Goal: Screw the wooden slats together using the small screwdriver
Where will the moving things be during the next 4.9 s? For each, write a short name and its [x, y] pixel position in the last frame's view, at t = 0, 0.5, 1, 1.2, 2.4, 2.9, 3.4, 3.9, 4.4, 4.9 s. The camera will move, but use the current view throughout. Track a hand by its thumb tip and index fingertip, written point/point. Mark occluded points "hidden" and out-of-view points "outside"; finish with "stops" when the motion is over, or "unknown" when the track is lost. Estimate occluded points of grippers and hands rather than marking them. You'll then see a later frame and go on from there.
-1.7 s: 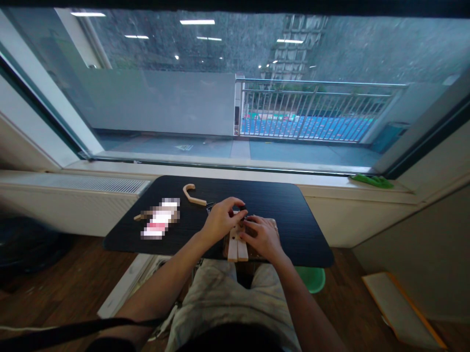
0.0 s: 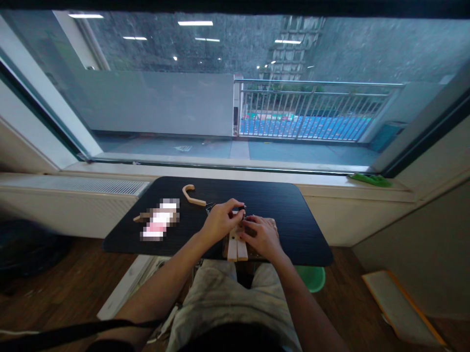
left hand: [242, 212]/[244, 207] [242, 212]/[246, 208] [242, 211]/[248, 208] [242, 211]/[248, 207] [244, 213]/[241, 208] [242, 211]/[241, 209] [244, 213]/[246, 209] [198, 192]/[189, 182] unknown
right hand: [240, 232]/[240, 223] [240, 233]/[240, 223] [240, 232]/[240, 223] [242, 231]/[241, 221] [245, 232]/[242, 224] [243, 233]/[242, 224] [244, 225]/[243, 216] [241, 218]/[239, 215] [242, 220]/[239, 217] [240, 222]/[238, 220]

